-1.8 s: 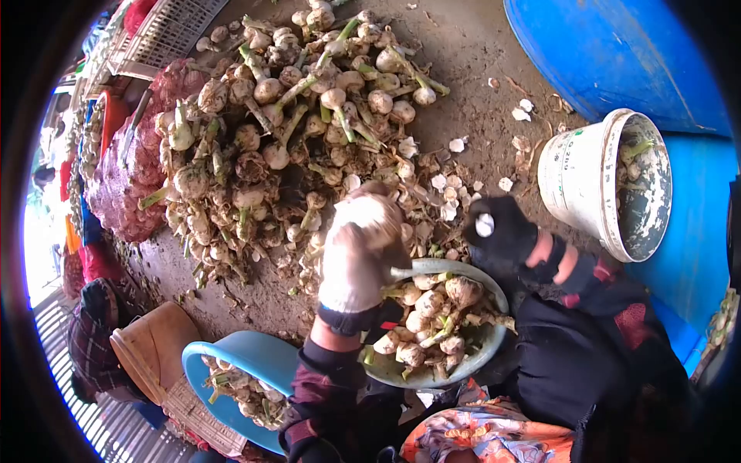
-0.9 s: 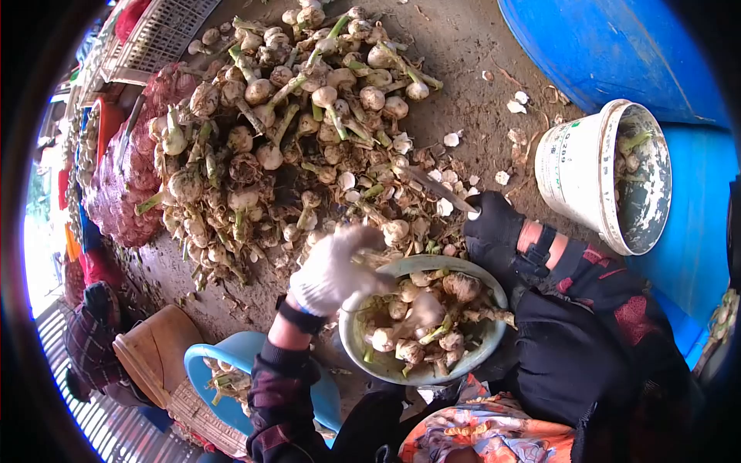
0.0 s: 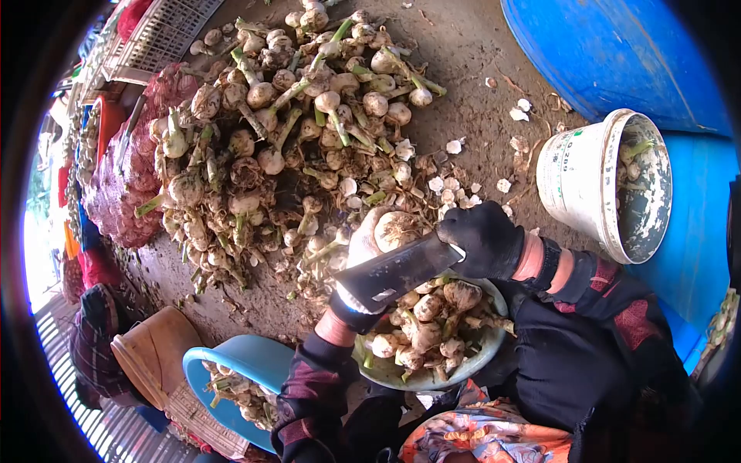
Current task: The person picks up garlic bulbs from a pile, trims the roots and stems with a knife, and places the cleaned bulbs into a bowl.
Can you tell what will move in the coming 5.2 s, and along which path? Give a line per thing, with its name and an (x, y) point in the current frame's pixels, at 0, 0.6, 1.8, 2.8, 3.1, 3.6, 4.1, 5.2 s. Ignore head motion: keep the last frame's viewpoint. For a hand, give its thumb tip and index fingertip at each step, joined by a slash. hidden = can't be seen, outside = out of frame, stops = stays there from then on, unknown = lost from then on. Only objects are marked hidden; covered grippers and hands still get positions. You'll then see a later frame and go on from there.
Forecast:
steel cleaver: (399, 269) (450, 191) (416, 214) (415, 218) (433, 189) (429, 178) hidden (385, 294)
large dirty garlic bulb: (396, 231) (405, 283) hidden hidden hidden hidden hidden hidden
garlic bulb with greenish stem: hidden hidden hidden (411, 287) (419, 262) (407, 255) (414, 333) hidden
left hand: (406, 267)/(403, 227) (425, 308)/(425, 269) (313, 223)/(297, 200) (434, 305)/(425, 296) (435, 276)/(420, 262) (410, 253)/(414, 236) (415, 320)/(423, 304) (398, 300)/(378, 237)
right hand: (442, 254)/(446, 240) (475, 207)/(477, 202) (447, 251)/(444, 239) (452, 222)/(449, 216) (442, 247)/(452, 231) (431, 235)/(432, 226) (455, 258)/(459, 247) (428, 274)/(434, 258)

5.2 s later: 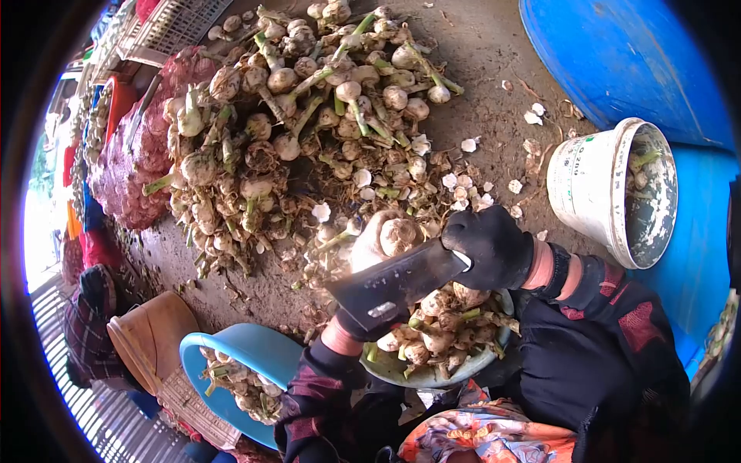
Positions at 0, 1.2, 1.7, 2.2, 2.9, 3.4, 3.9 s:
steel cleaver: (401, 281) (430, 177) (467, 143) (483, 128) (486, 157) (492, 163) (509, 161)
garlic bulb with loose skin: (399, 236) (403, 222) (421, 255) (412, 260) (430, 305) hidden hidden
left hand: (415, 287)/(397, 223) (370, 214)/(414, 198) (416, 242)/(437, 240) (387, 233)/(431, 263) (335, 243)/(334, 226) (446, 230)/(450, 204) (423, 176)/(413, 142)
right hand: (445, 263)/(452, 247) (451, 247)/(449, 225) (458, 244)/(466, 224) (470, 200)/(474, 202) (480, 213)/(483, 213) (484, 213)/(485, 215) (499, 205)/(500, 209)

